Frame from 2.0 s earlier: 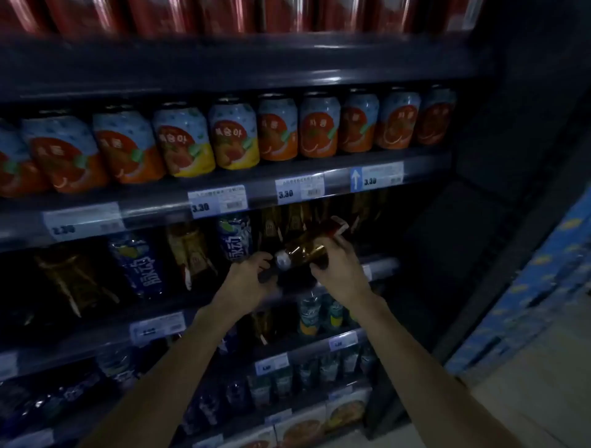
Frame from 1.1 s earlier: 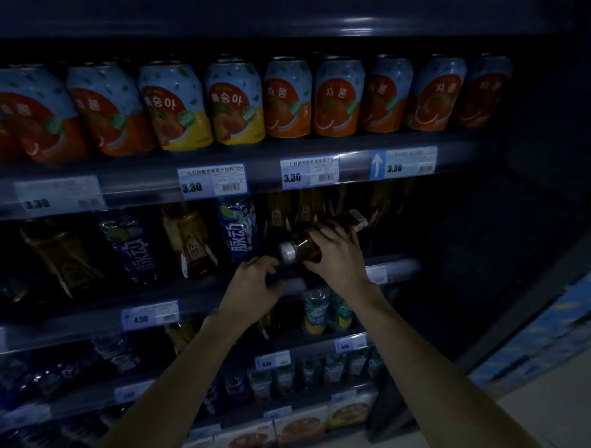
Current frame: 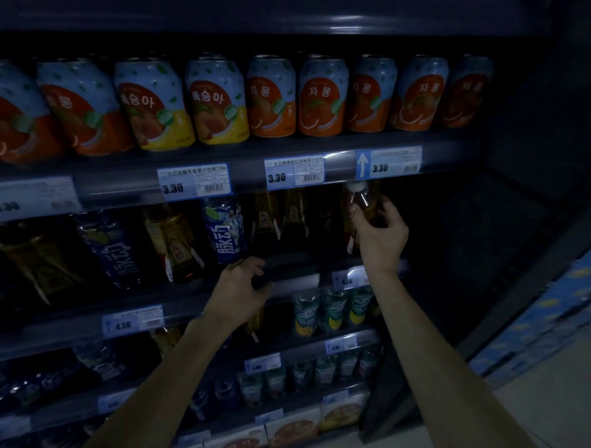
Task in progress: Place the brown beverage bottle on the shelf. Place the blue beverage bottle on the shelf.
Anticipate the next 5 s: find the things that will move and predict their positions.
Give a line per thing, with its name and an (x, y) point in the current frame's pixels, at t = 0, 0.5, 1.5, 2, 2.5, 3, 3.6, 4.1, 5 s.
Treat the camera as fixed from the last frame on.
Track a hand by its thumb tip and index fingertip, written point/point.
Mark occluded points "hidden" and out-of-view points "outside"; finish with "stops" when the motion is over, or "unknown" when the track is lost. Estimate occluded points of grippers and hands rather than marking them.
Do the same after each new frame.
brown beverage bottle with white cap: (360, 214) (367, 214) (339, 208) (334, 207) (333, 209) (329, 209) (329, 209) hidden hidden
left hand: (270, 282)/(265, 261) (280, 281)/(273, 260) (286, 289)/(277, 268) (280, 294)/(271, 270) (281, 288)/(269, 263) (206, 296)/(196, 270) outside outside outside
right hand: (352, 206)/(366, 195) (354, 219)/(380, 200) (327, 219)/(352, 210) (325, 215)/(346, 211) (325, 217)/(345, 210) (252, 247)/(268, 229) (88, 296)/(110, 266) (36, 332)/(59, 301) (54, 350)/(80, 309)

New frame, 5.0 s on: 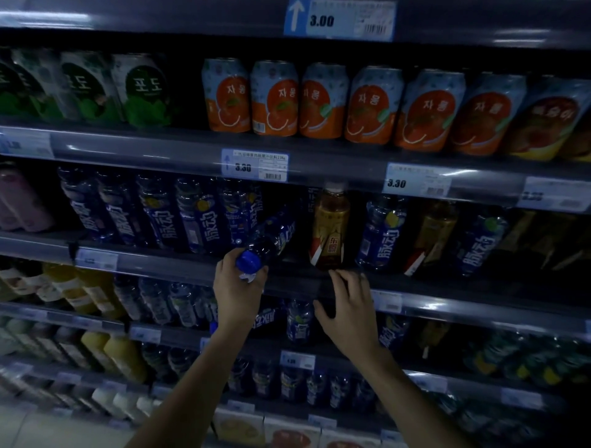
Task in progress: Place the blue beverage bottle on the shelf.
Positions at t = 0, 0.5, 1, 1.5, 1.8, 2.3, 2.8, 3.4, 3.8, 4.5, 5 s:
blue beverage bottle: (271, 238) (271, 238) (263, 228) (261, 227) (265, 224) (277, 222) (281, 220) (279, 220) (279, 218) (284, 218) (284, 220)
left hand: (265, 264)/(246, 249) (262, 262)/(247, 251) (256, 231)/(236, 217) (253, 208)/(232, 190) (257, 200)/(235, 187) (282, 207)/(259, 199) (285, 221)/(262, 208) (285, 241)/(265, 228) (289, 245)/(267, 231) (296, 242)/(270, 227) (292, 245)/(261, 223)

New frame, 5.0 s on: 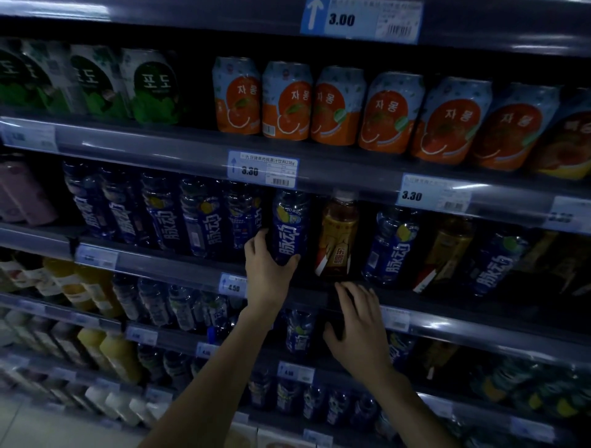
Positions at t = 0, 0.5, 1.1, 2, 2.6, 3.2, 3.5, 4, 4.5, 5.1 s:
blue beverage bottle: (290, 226) (289, 238) stops
small blue beverage bottle: (262, 325) (262, 325) (262, 325) (253, 325) (253, 326) (245, 320) (237, 316) (253, 311) (264, 312) (264, 309)
left hand: (297, 253)/(266, 228) (242, 293)/(221, 276) (215, 353)/(195, 340) (232, 332)/(215, 335) (238, 328)/(212, 334) (235, 321)/(210, 314) (233, 316)/(209, 300) (253, 308)/(238, 291) (264, 329)/(245, 306) (266, 333)/(250, 313)
right hand: (327, 321)/(337, 286) (314, 340)/(321, 312) (257, 385)/(268, 356) (258, 378)/(270, 350) (249, 375)/(269, 349) (255, 378)/(271, 346) (260, 379)/(271, 346) (263, 380)/(271, 348) (261, 381)/(271, 348) (272, 383)/(280, 353)

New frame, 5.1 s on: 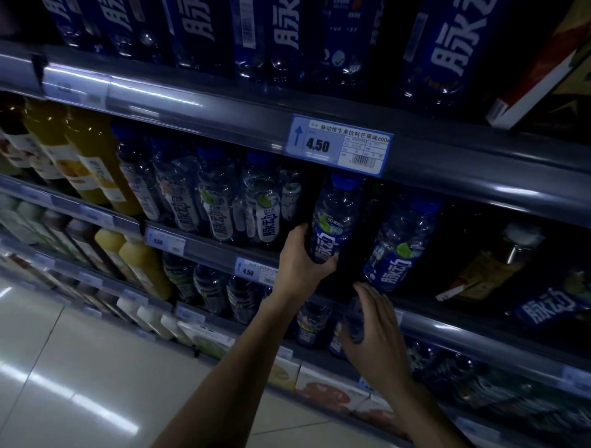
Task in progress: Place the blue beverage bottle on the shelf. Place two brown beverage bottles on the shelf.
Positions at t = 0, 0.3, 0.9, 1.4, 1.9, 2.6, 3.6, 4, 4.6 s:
small blue beverage bottle: (332, 222) (333, 222) (344, 220) (347, 229) stops
brown beverage bottle with white cap: (489, 265) (489, 265) (489, 265) (489, 265) (489, 265) (488, 270) (483, 271) (491, 274) (579, 336)
left hand: (337, 254)/(311, 225) (337, 256)/(314, 230) (346, 256)/(319, 229) (355, 278)/(331, 254) (480, 321)/(445, 279) (512, 296)/(463, 261) (505, 297)/(458, 262) (511, 301)/(473, 273) outside/(537, 316)
right hand: (341, 322)/(355, 285) (347, 326)/(364, 291) (346, 327)/(364, 291) (388, 331)/(411, 294) (536, 353)/(574, 321) outside (588, 325)/outside outside outside

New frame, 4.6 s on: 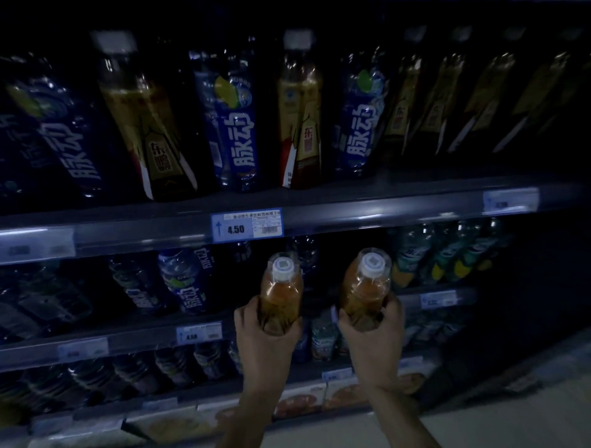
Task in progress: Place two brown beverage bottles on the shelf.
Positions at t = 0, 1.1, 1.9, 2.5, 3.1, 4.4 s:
brown beverage bottle with white cap: (281, 296) (471, 111) (468, 110) (461, 116) (468, 123) (521, 118)
brown beverage bottle with white cap: (366, 290) (562, 125) (543, 113) (529, 117) (539, 117) (569, 118)
left hand: (300, 318)/(263, 293) (502, 153)/(434, 118) (499, 130)/(442, 115) (496, 130)/(423, 114) (496, 144)/(433, 128) (552, 138)/(485, 130)
right hand: (339, 311)/(373, 289) (508, 165)/(566, 131) (507, 134)/(548, 113) (503, 134)/(539, 113) (514, 139)/(553, 121) (548, 138)/(589, 124)

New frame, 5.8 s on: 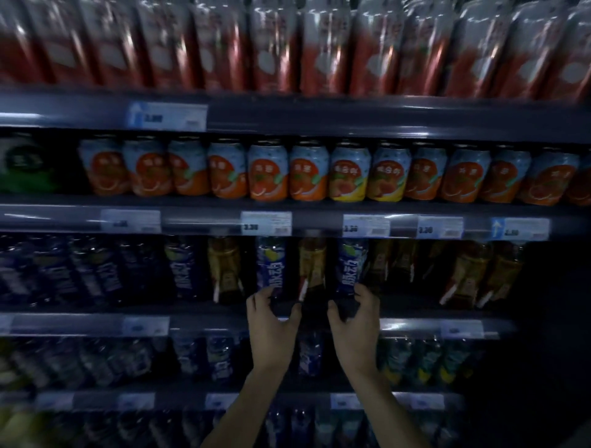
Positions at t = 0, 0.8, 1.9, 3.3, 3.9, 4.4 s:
brown beverage bottle with white cap: (225, 269) (226, 267) (226, 267) (332, 292) (385, 277) (380, 269)
brown beverage bottle with white cap: (312, 266) (313, 265) (313, 267) (400, 300) (444, 280) (431, 271)
left hand: (298, 301)/(276, 286) (237, 285)/(207, 272) (242, 285)/(209, 275) (351, 320)/(324, 296) (406, 302)/(372, 279) (401, 284)/(365, 267)
right hand: (331, 301)/(353, 284) (297, 280)/(324, 267) (294, 286)/(321, 273) (376, 320)/(410, 304) (424, 299)/(452, 287) (414, 282)/(443, 270)

